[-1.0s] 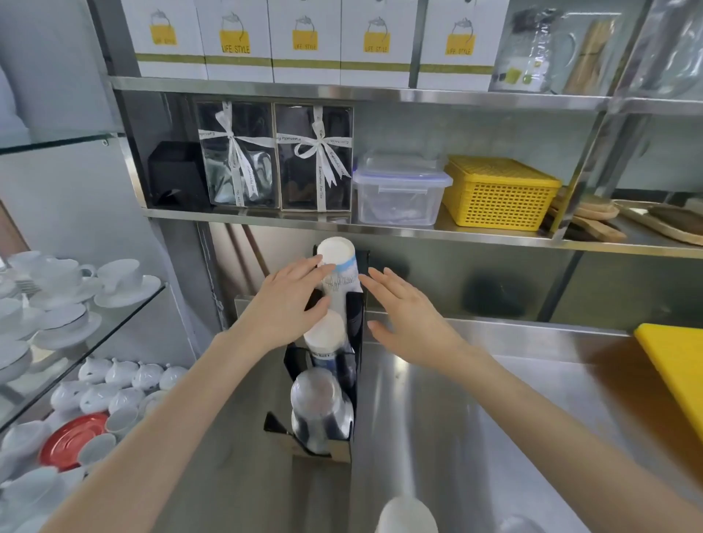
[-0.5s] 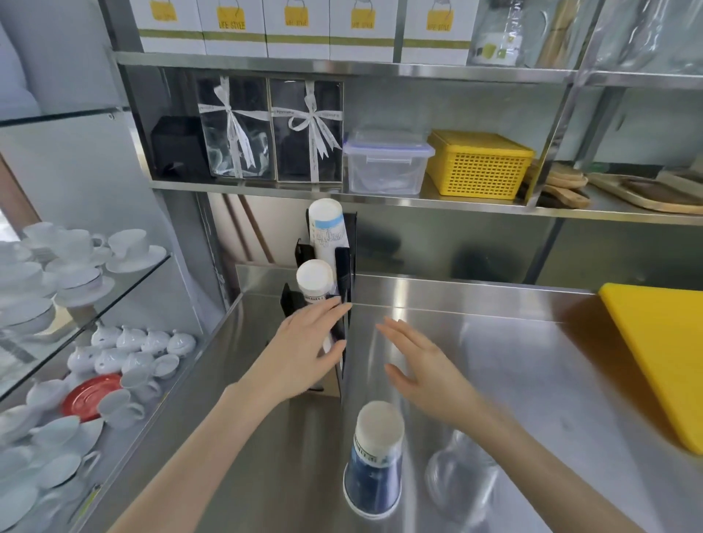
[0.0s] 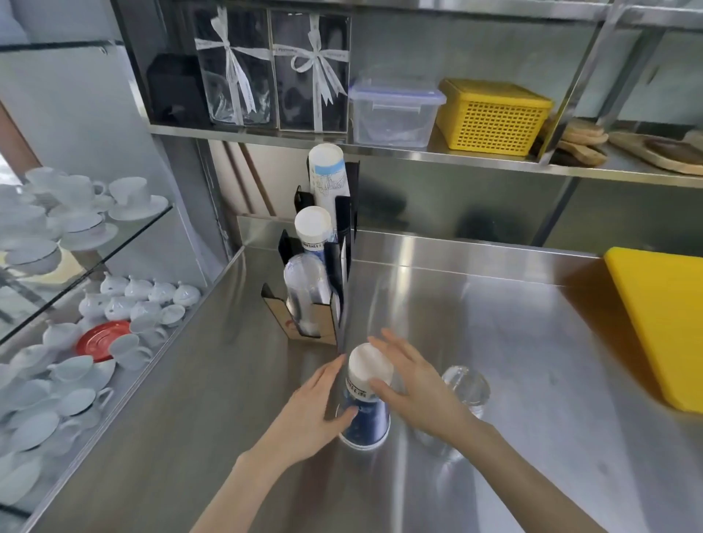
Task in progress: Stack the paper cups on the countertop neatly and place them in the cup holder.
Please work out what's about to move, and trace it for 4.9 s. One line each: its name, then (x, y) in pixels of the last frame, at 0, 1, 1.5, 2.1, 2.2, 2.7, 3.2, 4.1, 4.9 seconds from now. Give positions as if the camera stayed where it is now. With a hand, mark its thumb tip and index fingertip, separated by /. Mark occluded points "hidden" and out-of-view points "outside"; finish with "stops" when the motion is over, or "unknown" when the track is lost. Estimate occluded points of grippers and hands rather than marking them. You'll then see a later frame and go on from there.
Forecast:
stack of blue and white paper cups: (367, 399) (375, 381) (366, 286) (324, 185) (320, 182) (314, 190) (318, 221) stops
left hand: (359, 405)/(347, 349) (383, 422)/(356, 375) (373, 336)/(341, 286) (325, 224)/(302, 182) (322, 219)/(300, 179) (318, 224)/(294, 191) (325, 227)/(310, 191) (319, 237)/(309, 205) (410, 381)/(399, 324)
right hand: (367, 377)/(367, 331) (373, 375)/(378, 321) (367, 280)/(377, 209) (320, 175)/(331, 122) (315, 172)/(323, 121) (308, 173)/(314, 125) (318, 220)/(317, 194) (357, 266)/(352, 226) (446, 383)/(448, 331)

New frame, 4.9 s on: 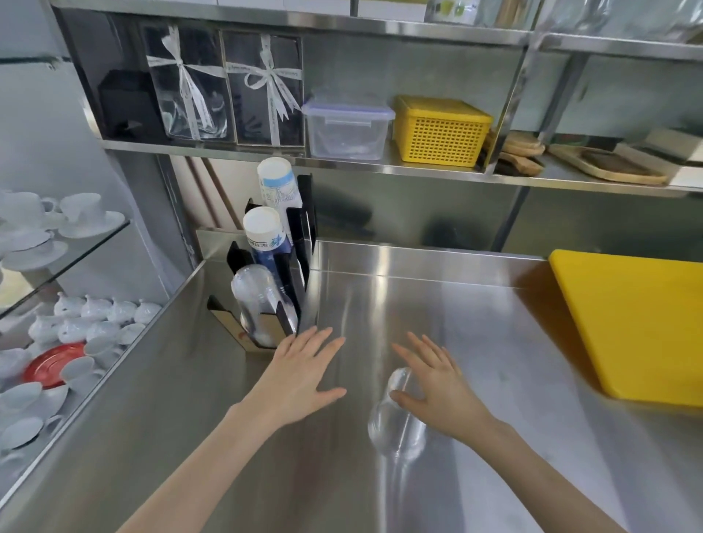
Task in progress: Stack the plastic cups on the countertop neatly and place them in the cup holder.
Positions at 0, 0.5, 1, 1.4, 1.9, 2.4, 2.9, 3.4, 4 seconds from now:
stack of clear plastic cups: (398, 418) (398, 418) (398, 409) (394, 396) (347, 351) (261, 267) (251, 259) (254, 281) (253, 290)
left hand: (352, 384)/(343, 329) (392, 443)/(379, 381) (395, 441)/(382, 402) (390, 431)/(378, 386) (348, 390)/(321, 332) (264, 309)/(238, 258) (251, 294)/(236, 254) (250, 308)/(241, 271) (250, 301)/(241, 265)
right hand: (388, 384)/(391, 334) (396, 411)/(407, 353) (395, 413)/(402, 356) (391, 403)/(397, 342) (339, 363)/(363, 283) (247, 270)/(269, 199) (240, 260)/(262, 208) (245, 281)/(257, 232) (250, 297)/(256, 250)

